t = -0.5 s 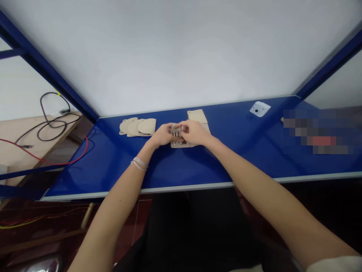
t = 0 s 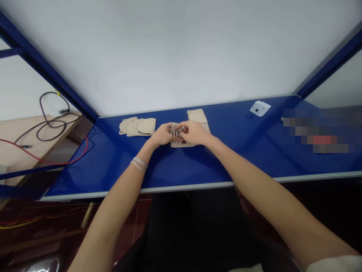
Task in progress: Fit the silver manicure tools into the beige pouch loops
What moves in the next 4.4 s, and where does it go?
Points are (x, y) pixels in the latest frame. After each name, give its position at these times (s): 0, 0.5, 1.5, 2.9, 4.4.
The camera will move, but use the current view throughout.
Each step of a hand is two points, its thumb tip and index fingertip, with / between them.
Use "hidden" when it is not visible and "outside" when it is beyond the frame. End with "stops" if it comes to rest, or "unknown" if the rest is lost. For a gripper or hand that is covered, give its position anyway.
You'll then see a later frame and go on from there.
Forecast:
right hand: (183, 134)/(176, 131) (184, 133)/(179, 129) (184, 128)/(180, 126) (181, 128)/(181, 124) (180, 129)/(180, 122)

